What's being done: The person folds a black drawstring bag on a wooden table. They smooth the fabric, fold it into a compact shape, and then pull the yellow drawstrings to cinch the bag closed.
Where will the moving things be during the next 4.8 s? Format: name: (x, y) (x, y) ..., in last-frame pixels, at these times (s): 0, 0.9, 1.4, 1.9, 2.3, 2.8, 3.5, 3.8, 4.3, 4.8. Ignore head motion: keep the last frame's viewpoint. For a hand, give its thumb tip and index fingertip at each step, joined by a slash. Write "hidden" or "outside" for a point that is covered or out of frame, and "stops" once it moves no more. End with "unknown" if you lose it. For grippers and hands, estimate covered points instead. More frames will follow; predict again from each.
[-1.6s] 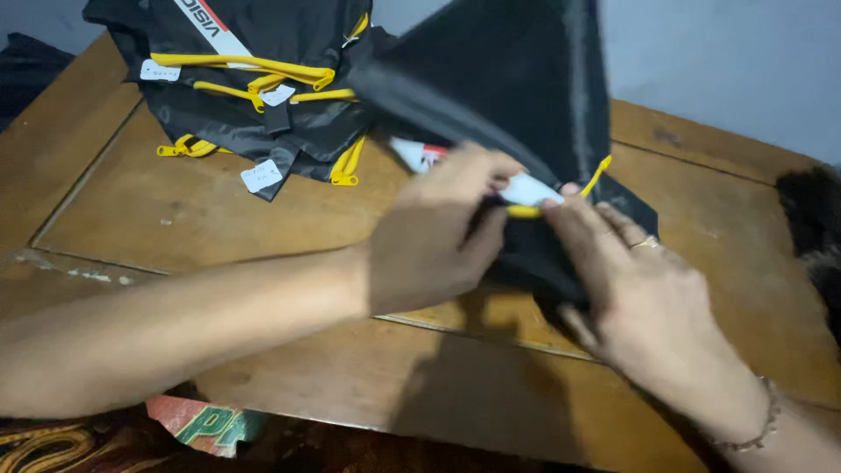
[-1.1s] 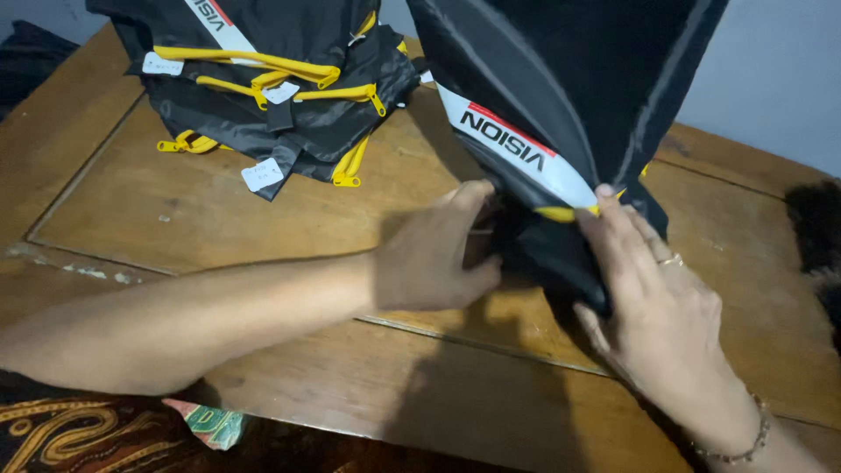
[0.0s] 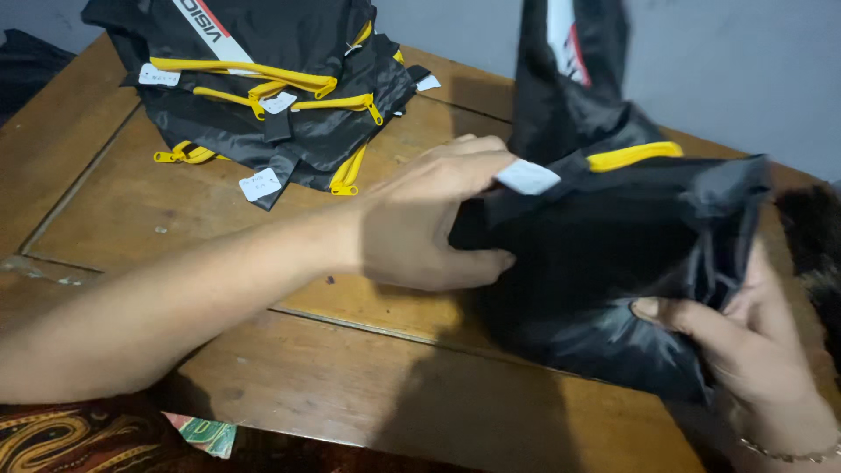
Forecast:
black VISION pouch with yellow zipper: (578, 76) (565, 102) (467, 114) (487, 168) stops
folded black fabric bag: (618, 269) (635, 294) (638, 273) (640, 253) (525, 286) (572, 331) (618, 381) (629, 390) (633, 351) (624, 358)
left hand: (507, 268)/(528, 216) (508, 216)/(507, 215) (497, 194)/(478, 205) (528, 169)/(545, 180) (537, 304)/(504, 225) (557, 372)/(552, 222) (566, 440)/(584, 351) (567, 443)/(603, 338) (523, 256)/(511, 223) (612, 387)/(521, 340)
right hand: (637, 311)/(675, 222) (660, 342)/(696, 244) unknown

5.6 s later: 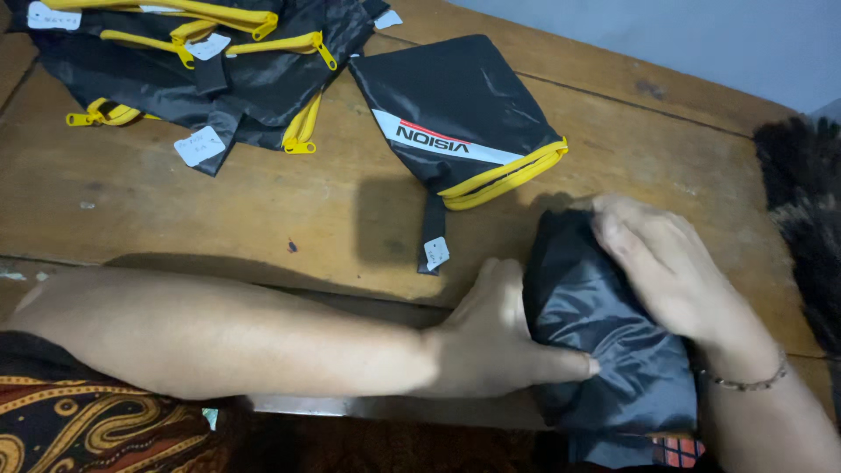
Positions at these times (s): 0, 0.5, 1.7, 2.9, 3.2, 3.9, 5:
black VISION pouch with yellow zipper: (457, 116) (457, 116) (451, 137) (519, 108) (497, 118) (479, 133) (457, 125)
folded black fabric bag: (607, 322) (592, 314) (551, 315) (576, 261) (565, 273) (548, 251) (571, 209)
left hand: (593, 375)/(549, 295) (588, 266)/(528, 272) (517, 219)/(552, 205) (494, 222)/(483, 210) (506, 230)/(485, 217) (498, 238)/(484, 225) (495, 222)/(502, 186)
right hand: (604, 226)/(579, 232) (577, 233)/(577, 197) (545, 219)/(615, 141) (624, 173)/(639, 174) (593, 162)/(657, 156) (480, 318)/(556, 215) (562, 233)/(547, 199)

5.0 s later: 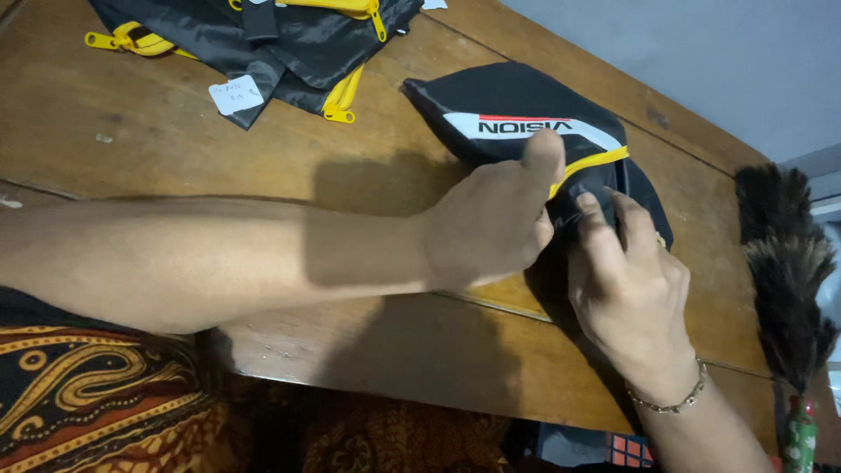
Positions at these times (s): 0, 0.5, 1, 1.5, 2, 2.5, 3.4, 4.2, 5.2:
black VISION pouch with yellow zipper: (523, 118) (513, 117) (511, 123) (502, 125) (651, 108) (734, 84) (720, 70) (738, 44) (731, 36)
folded black fabric bag: (607, 217) (613, 216) (624, 219) (632, 205) (632, 255) (627, 229) (607, 233) (595, 239) (581, 234)
left hand: (534, 219)/(547, 186) (529, 216)/(534, 197) (531, 229)/(524, 242) (554, 251)/(559, 247) (588, 315)/(594, 269) (618, 226)/(596, 86) (599, 232)/(548, 118) (581, 240)/(534, 165) (562, 235)/(508, 144)
right hand: (592, 239)/(588, 204) (584, 236)/(566, 216) (562, 252)/(562, 228) (570, 249)/(578, 220) (690, 224)/(737, 221) (750, 181)/(758, 185) (768, 155)/(745, 139) (624, 225)/(685, 156) (627, 232)/(679, 158)

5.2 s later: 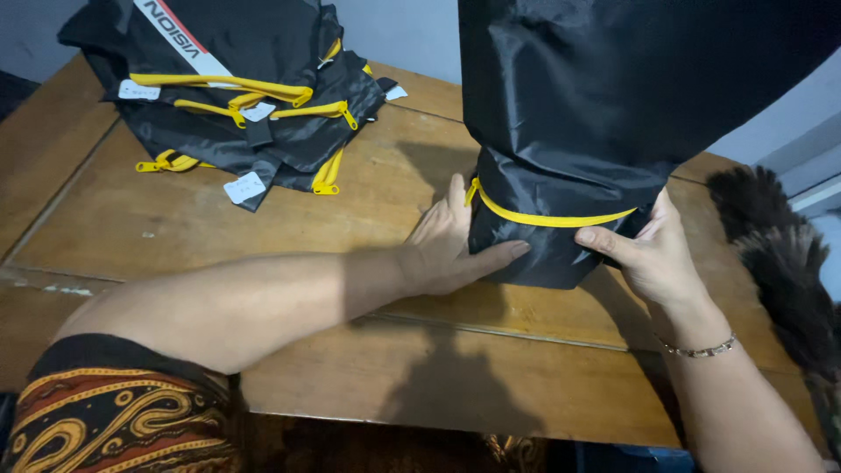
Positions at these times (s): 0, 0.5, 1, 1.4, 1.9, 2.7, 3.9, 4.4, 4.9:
black VISION pouch with yellow zipper: (611, 79) (611, 69) (607, 66) (596, 80) (593, 89) (597, 93) (580, 106) (581, 91) (582, 95)
folded black fabric bag: (545, 254) (551, 252) (550, 251) (547, 250) (547, 252) (545, 266) (527, 269) stops
left hand: (524, 255)/(470, 190) (527, 251)/(464, 180) (527, 250)/(467, 178) (523, 246)/(461, 174) (522, 246)/(469, 178) (512, 269)/(481, 194) (509, 232)/(478, 220) (511, 232)/(470, 224) (509, 230)/(469, 226)
right hand: (582, 244)/(612, 175) (582, 240)/(610, 178) (581, 238)/(612, 177) (580, 237)/(610, 170) (579, 240)/(611, 171) (584, 257)/(612, 205) (575, 228)/(587, 216) (581, 217)/(587, 218) (583, 215)/(586, 217)

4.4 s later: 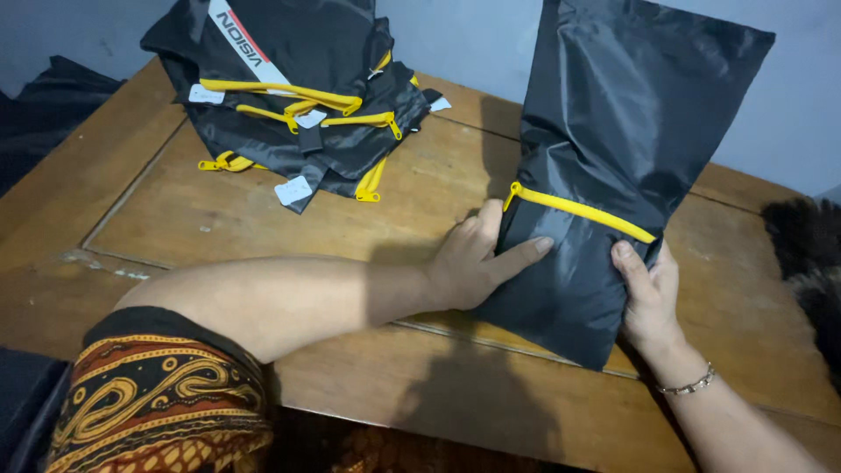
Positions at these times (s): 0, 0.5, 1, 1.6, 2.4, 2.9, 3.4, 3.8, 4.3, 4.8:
black VISION pouch with yellow zipper: (628, 116) (629, 119) (622, 119) (623, 119) (637, 112) (662, 102) (701, 98) (683, 118) (711, 132) (682, 133)
folded black fabric bag: (559, 286) (560, 287) (559, 285) (556, 287) (562, 283) (555, 300) (578, 293) (564, 317) (582, 315) (556, 304)
left hand: (546, 253)/(504, 240) (544, 251)/(503, 242) (543, 250)/(507, 238) (542, 255)/(502, 239) (549, 249)/(509, 239) (569, 258)/(550, 189) (579, 258)/(546, 192) (581, 292)/(583, 184) (595, 279)/(593, 167) (570, 273)/(570, 177)
right hand: (620, 242)/(626, 243) (622, 240)/(625, 242) (619, 238)/(622, 240) (616, 240)/(620, 240) (619, 245)/(631, 242) (612, 280)/(634, 241) (623, 295)/(654, 255) (646, 299)/(667, 256) (636, 320)/(659, 302) (620, 302)/(636, 297)

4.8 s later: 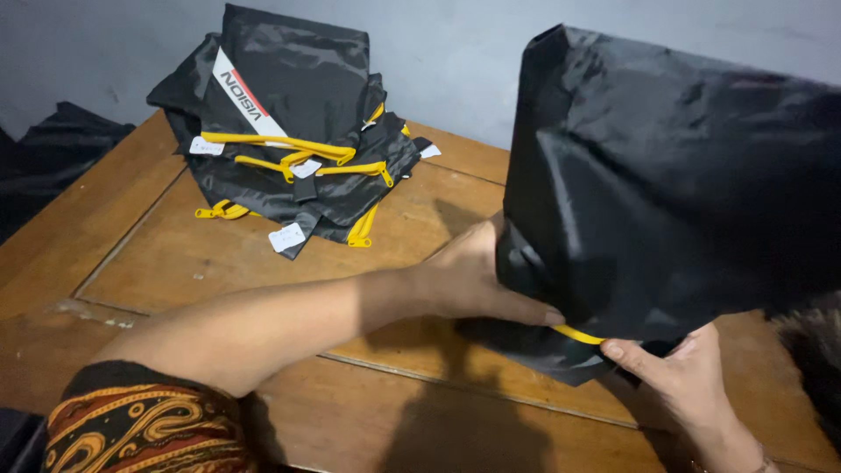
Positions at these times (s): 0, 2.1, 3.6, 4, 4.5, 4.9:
black VISION pouch with yellow zipper: (657, 191) (673, 180) (611, 154) (551, 166) (556, 187) (556, 189)
folded black fabric bag: (545, 352) (549, 329) (533, 312) (513, 303) stops
left hand: (555, 327)/(554, 230) outside (547, 288)/(498, 231) (530, 253)/(494, 231) (518, 258)/(483, 242) (527, 258)/(494, 237)
right hand: (609, 348)/(625, 343) (608, 327)/(637, 293) (609, 283)/(622, 231) (590, 278)/(607, 243) (615, 295)/(607, 307) (604, 287)/(621, 269)

